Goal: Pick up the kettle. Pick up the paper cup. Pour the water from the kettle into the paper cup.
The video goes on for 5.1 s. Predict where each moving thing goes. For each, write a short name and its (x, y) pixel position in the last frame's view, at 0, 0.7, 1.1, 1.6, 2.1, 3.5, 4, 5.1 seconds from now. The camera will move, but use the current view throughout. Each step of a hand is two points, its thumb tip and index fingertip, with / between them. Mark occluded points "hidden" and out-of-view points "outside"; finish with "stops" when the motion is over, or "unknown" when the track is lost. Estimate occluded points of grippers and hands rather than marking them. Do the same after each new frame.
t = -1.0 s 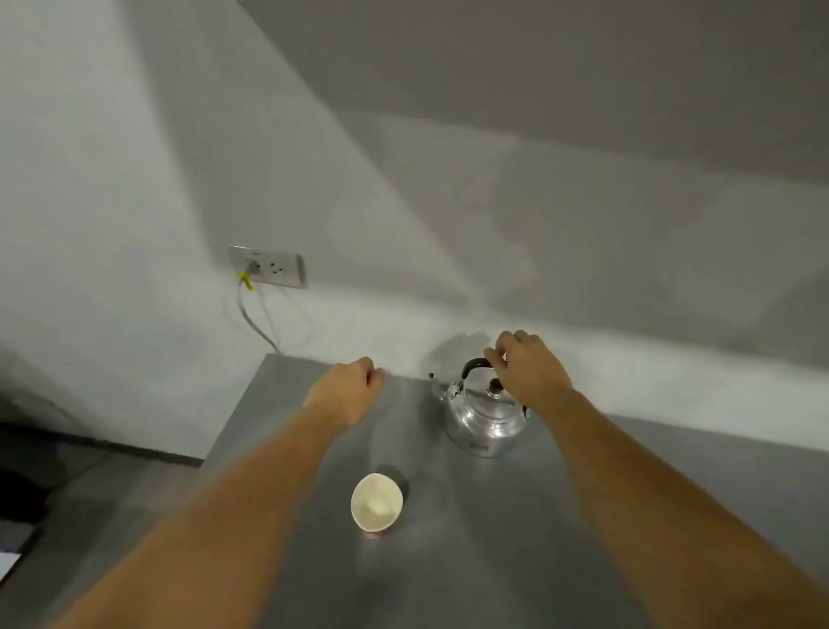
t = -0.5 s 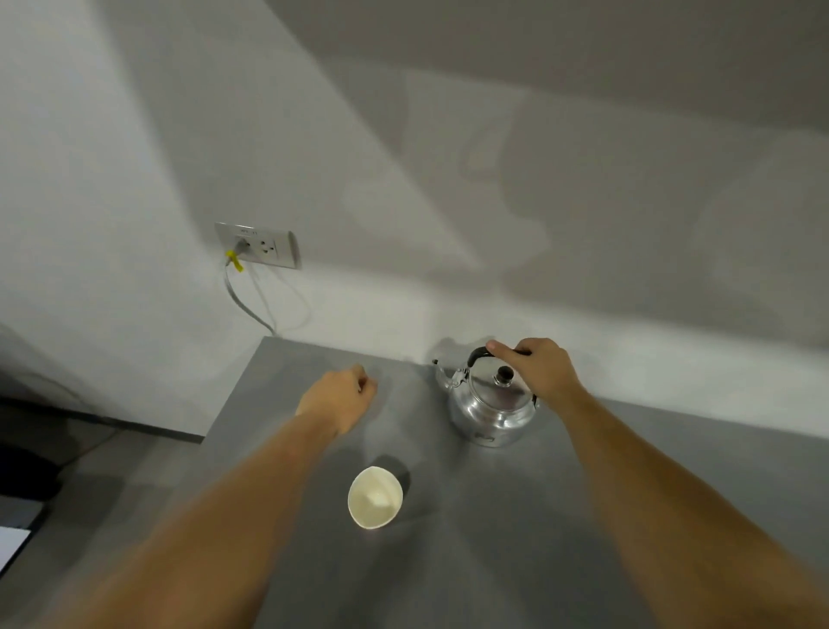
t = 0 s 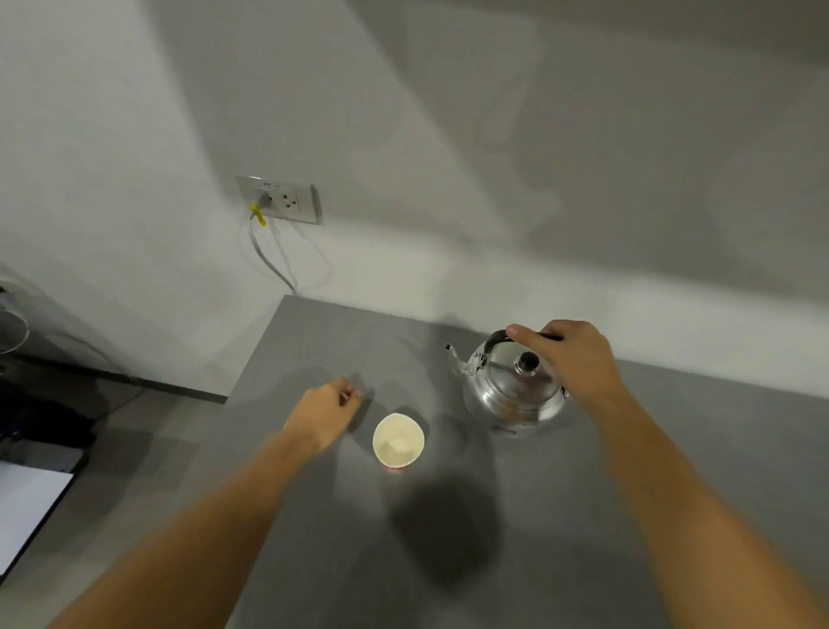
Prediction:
silver metal kettle with black handle: (514, 386) (507, 454) (500, 452) (503, 445) (510, 436) (513, 427) (512, 424) (500, 432)
left hand: (356, 393)/(351, 405) (402, 487)/(389, 420) (414, 472)/(400, 422) stops
right hand: (512, 325)/(544, 359) (465, 397)/(520, 418) (442, 405)/(491, 415) (427, 401)/(472, 412) (421, 399)/(463, 406) (421, 403)/(459, 414) (418, 400)/(456, 413) (422, 396)/(463, 406)

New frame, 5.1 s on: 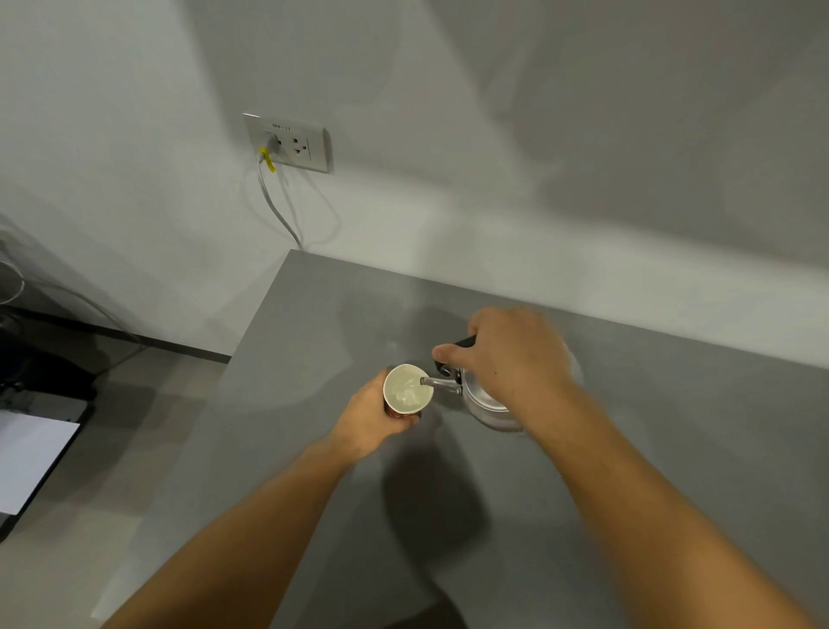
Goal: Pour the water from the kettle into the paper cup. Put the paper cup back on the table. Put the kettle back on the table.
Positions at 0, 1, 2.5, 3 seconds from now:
silver metal kettle with black handle: (512, 380) (529, 419) (507, 308) (504, 308)
left hand: (420, 421)/(413, 376) (425, 418)/(415, 372) (411, 292)/(408, 304) (413, 289)/(408, 295)
right hand: (437, 344)/(477, 355) (519, 358)/(562, 388) (542, 254)/(538, 279) (535, 243)/(534, 270)

